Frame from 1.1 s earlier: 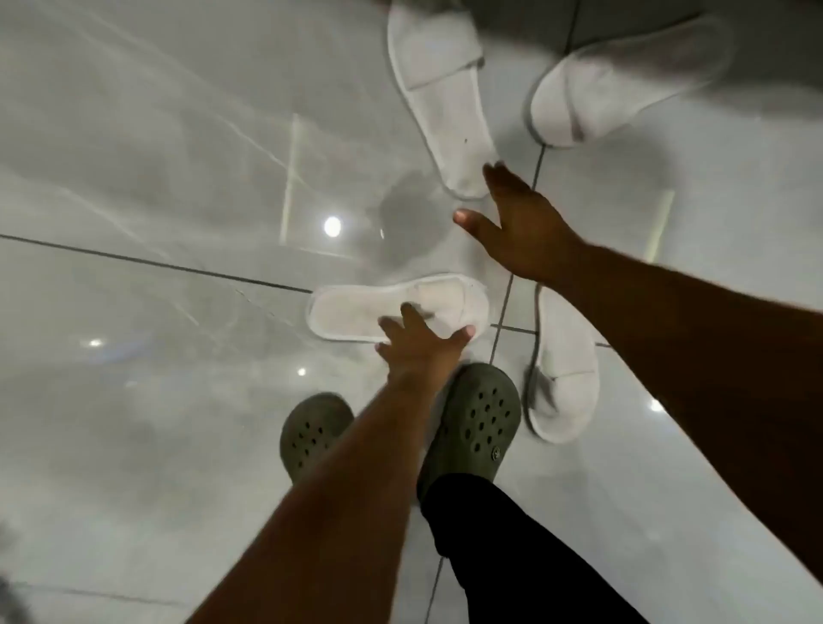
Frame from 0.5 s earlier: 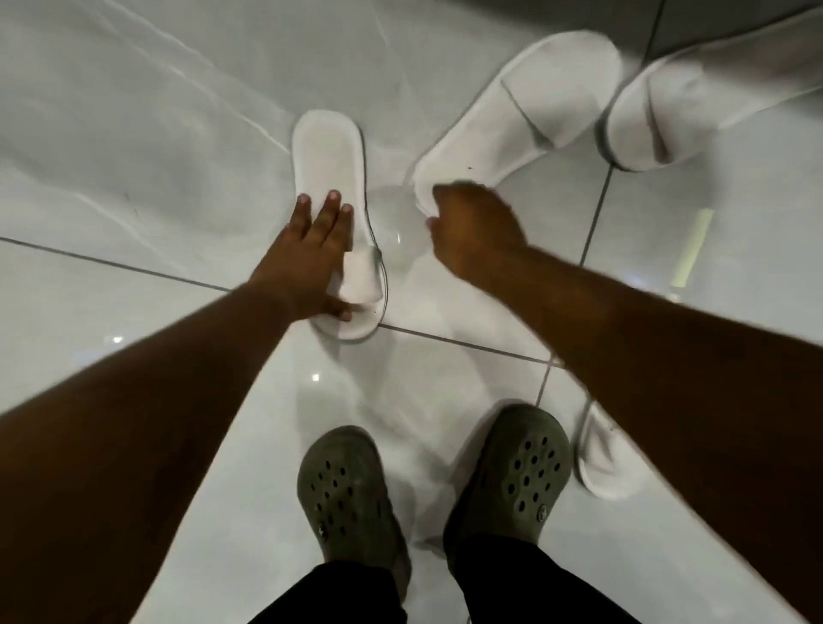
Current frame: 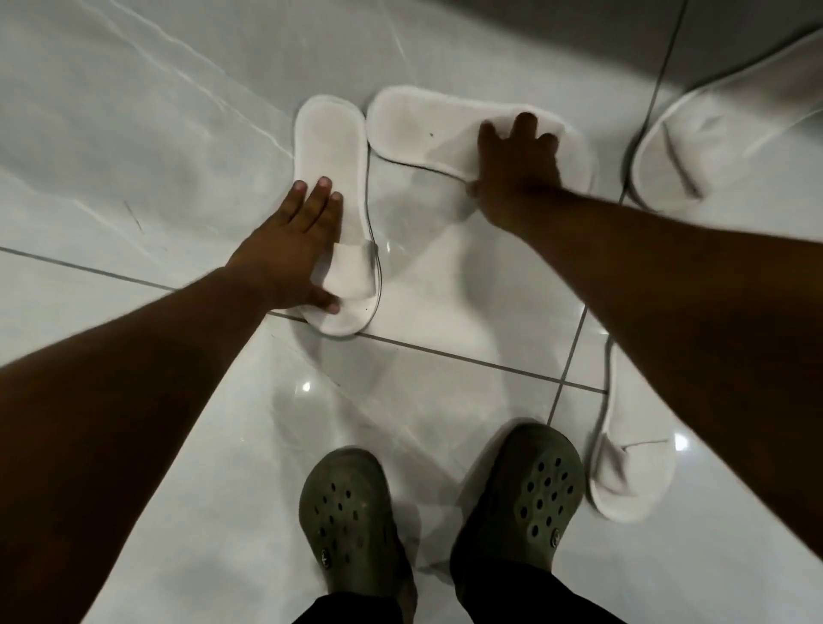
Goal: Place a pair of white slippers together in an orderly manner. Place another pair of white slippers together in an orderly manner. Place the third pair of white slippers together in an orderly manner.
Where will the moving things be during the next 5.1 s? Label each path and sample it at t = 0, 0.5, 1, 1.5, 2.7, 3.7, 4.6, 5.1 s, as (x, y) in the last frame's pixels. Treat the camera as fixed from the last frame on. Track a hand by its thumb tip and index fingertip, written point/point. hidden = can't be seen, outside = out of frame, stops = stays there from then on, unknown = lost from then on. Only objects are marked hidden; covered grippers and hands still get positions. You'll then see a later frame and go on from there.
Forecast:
white slipper: (336, 215) (324, 210) (327, 208) (303, 204) (299, 199) (299, 199) (61, 145) (8, 108)
white slipper with dark speck: (478, 142) (423, 204) (418, 216) (386, 216) (386, 212) (386, 212) (153, 169) (127, 138)
white slipper: (736, 126) (736, 126) (736, 126) (736, 126) (646, 246) (657, 284) stops
white slipper: (637, 422) (637, 422) (637, 422) (637, 422) (729, 343) (719, 337) stops
left hand: (339, 311)/(333, 191) (330, 308)/(326, 187) (318, 304)/(329, 185) (297, 312)/(312, 178) (624, 335)/(651, 274) (473, 345)/(506, 235) (65, 242)/(82, 143) (161, 285)/(179, 146)
right hand: (479, 179)/(492, 131) (431, 264)/(468, 208) (388, 300)/(420, 210) (366, 303)/(408, 214) (703, 311)/(766, 289) (598, 343)/(656, 267) (151, 250)/(157, 168) (332, 290)/(394, 216)

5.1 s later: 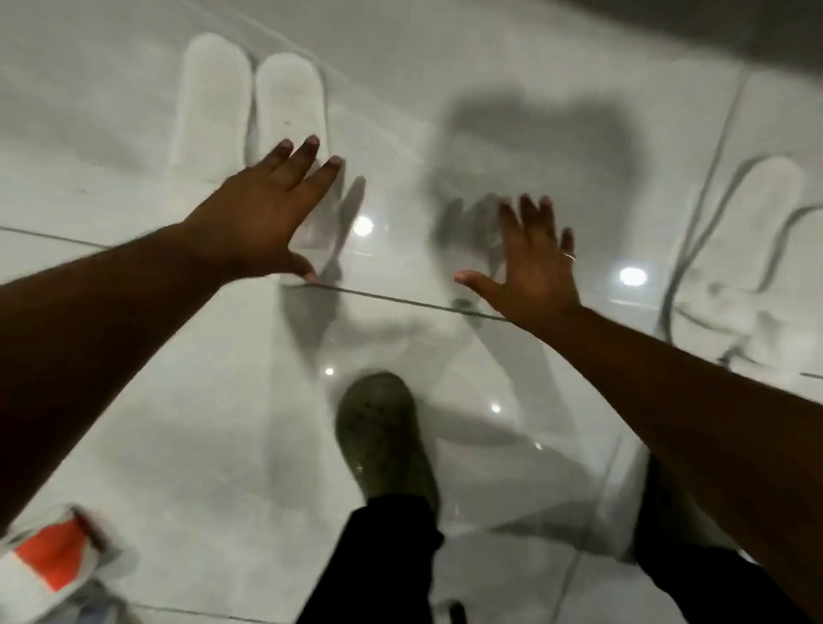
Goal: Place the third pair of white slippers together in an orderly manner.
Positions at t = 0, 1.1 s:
white slipper: (736, 255) outside
white slipper: (791, 296) outside
left hand: (318, 278)/(335, 152) outside
right hand: (461, 274)/(510, 203) outside

